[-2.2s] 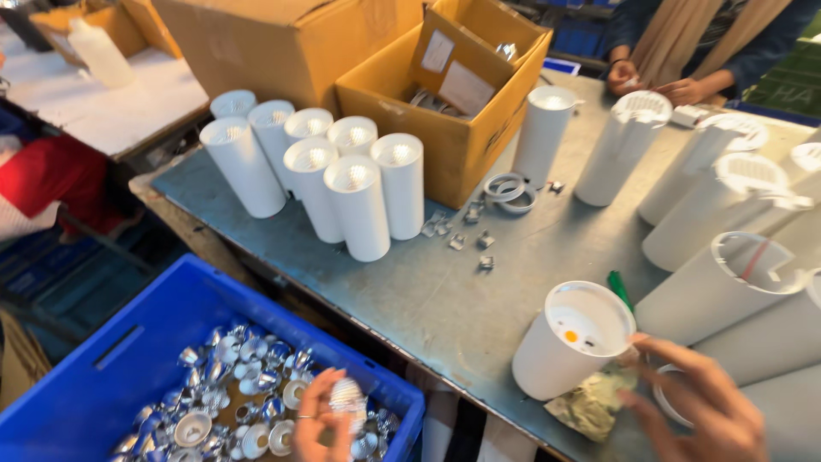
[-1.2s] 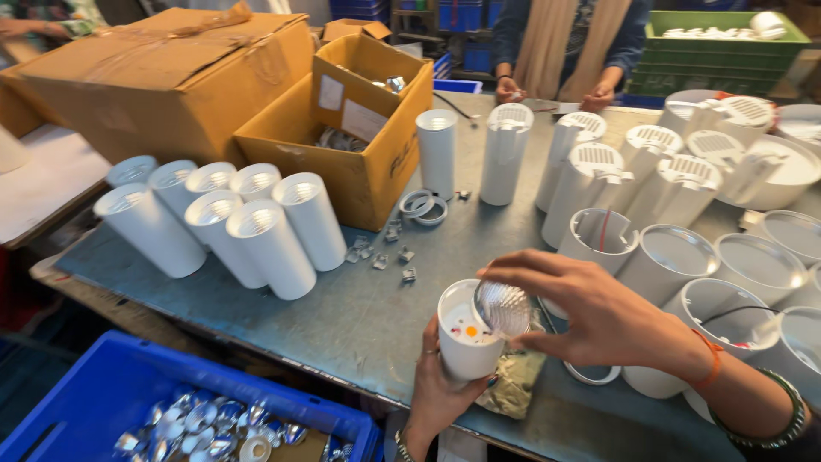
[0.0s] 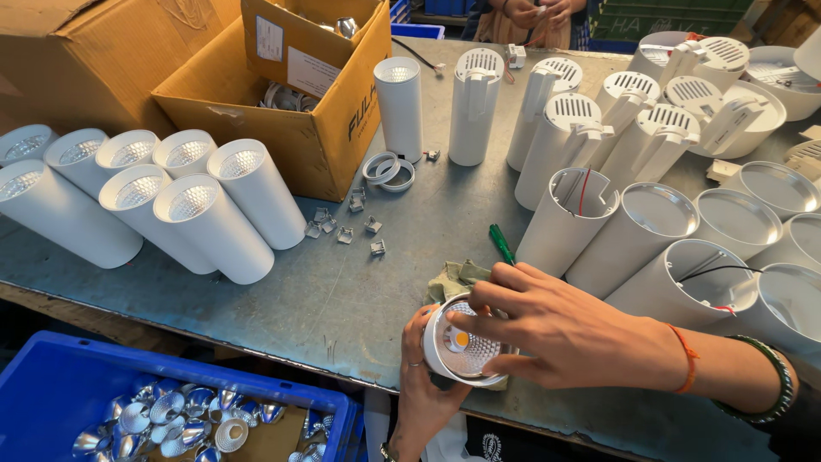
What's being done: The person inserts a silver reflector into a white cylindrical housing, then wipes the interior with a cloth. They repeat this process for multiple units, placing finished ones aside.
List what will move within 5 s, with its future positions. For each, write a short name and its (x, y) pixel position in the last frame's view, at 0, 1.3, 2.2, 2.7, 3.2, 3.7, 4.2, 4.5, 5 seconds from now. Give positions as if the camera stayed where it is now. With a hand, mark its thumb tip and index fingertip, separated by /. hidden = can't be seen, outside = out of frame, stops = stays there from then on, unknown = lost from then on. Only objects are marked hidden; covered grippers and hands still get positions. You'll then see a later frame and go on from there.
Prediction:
silver faceted reflector: (471, 341) (470, 339) (472, 338) (474, 340) (467, 332) (454, 306) (448, 301) (448, 303) (426, 300)
white cylindrical lamp housing: (459, 349) (461, 352) (464, 351) (466, 355) (464, 349) (454, 327) (452, 328) (447, 323) (427, 319)
left hand: (483, 373)/(429, 310) (481, 373)/(433, 312) (482, 374)/(430, 311) (483, 374)/(434, 313) (479, 368)/(427, 308) (470, 358)/(414, 296) (468, 355)/(412, 298) (466, 356)/(412, 298) (461, 356)/(402, 306)
right hand: (494, 376)/(453, 321) (491, 364)/(466, 338) (491, 354)/(451, 319) (499, 366)/(449, 334) (493, 355)/(446, 319) (481, 335)/(426, 293) (463, 324)/(428, 284) (451, 286)/(427, 260) (576, 355)/(546, 292)

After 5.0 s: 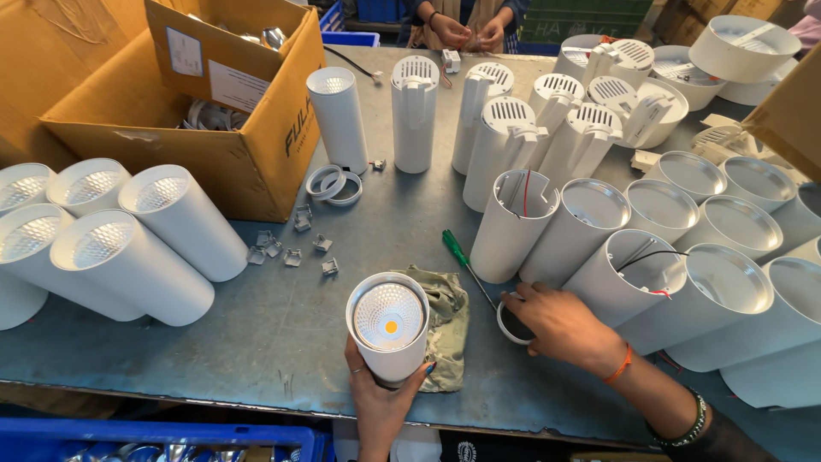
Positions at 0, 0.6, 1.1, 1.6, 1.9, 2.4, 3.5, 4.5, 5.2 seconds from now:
silver faceted reflector: (387, 314) (395, 313) stops
white retaining ring: (518, 320) (469, 289) (386, 316) (383, 320) (383, 317) (386, 317) stops
right hand: (538, 350)/(504, 292) (481, 340)/(449, 240) (422, 347)/(347, 299) (436, 339)/(351, 318) (399, 361)/(371, 284) (433, 336)/(351, 330) (450, 328)/(345, 303) (404, 350)/(404, 278) (405, 352)/(386, 283)

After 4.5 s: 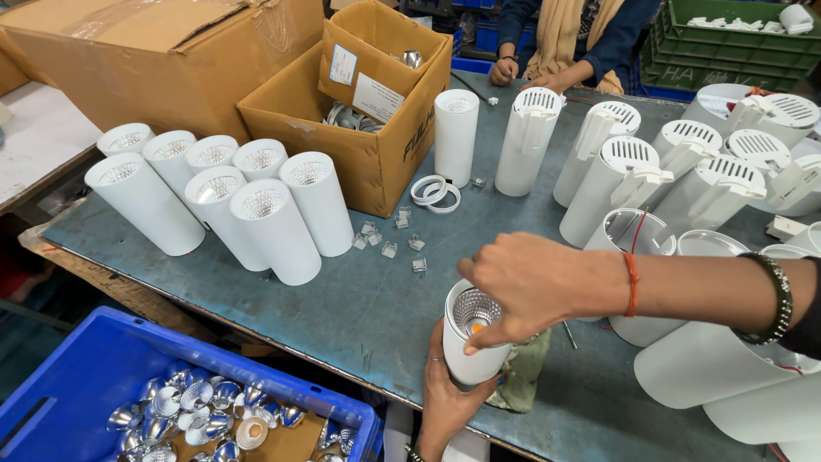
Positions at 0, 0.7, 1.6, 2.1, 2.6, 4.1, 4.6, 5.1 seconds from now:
right hand: (485, 350)/(495, 285) (487, 351)/(477, 286) (511, 344)/(460, 301) (525, 346)/(448, 323) (504, 343)/(456, 290) (486, 349)/(498, 286) (481, 347)/(498, 288) (488, 345)/(508, 288)

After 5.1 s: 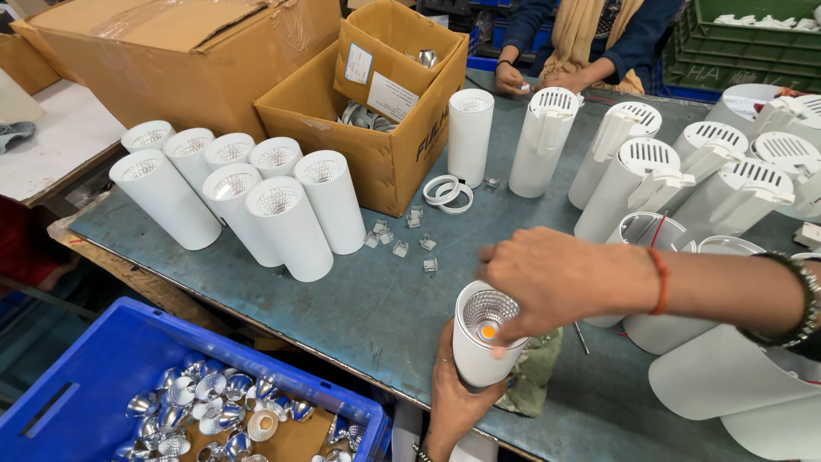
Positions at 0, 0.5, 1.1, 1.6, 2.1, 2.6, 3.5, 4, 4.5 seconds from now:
silver faceted reflector: (491, 317) (493, 321) (490, 321) (489, 317) (491, 312) (511, 324) stops
white retaining ring: (493, 316) (494, 318) (492, 316) (491, 315) (491, 308) (513, 320) stops
left hand: (507, 377)/(460, 314) (508, 378)/(462, 316) (506, 377)/(461, 315) (505, 377)/(460, 315) (514, 376)/(450, 317) (476, 274)/(489, 263) (493, 279)/(508, 278) (504, 278)/(516, 290) (516, 282)/(516, 291)
right hand: (496, 347)/(517, 290) (492, 353)/(504, 293) (492, 340)/(526, 286) (510, 349)/(520, 288) (593, 258)/(584, 144) (510, 357)/(519, 328) (524, 364)/(528, 335) (529, 363)/(543, 329) (521, 374)/(540, 337)

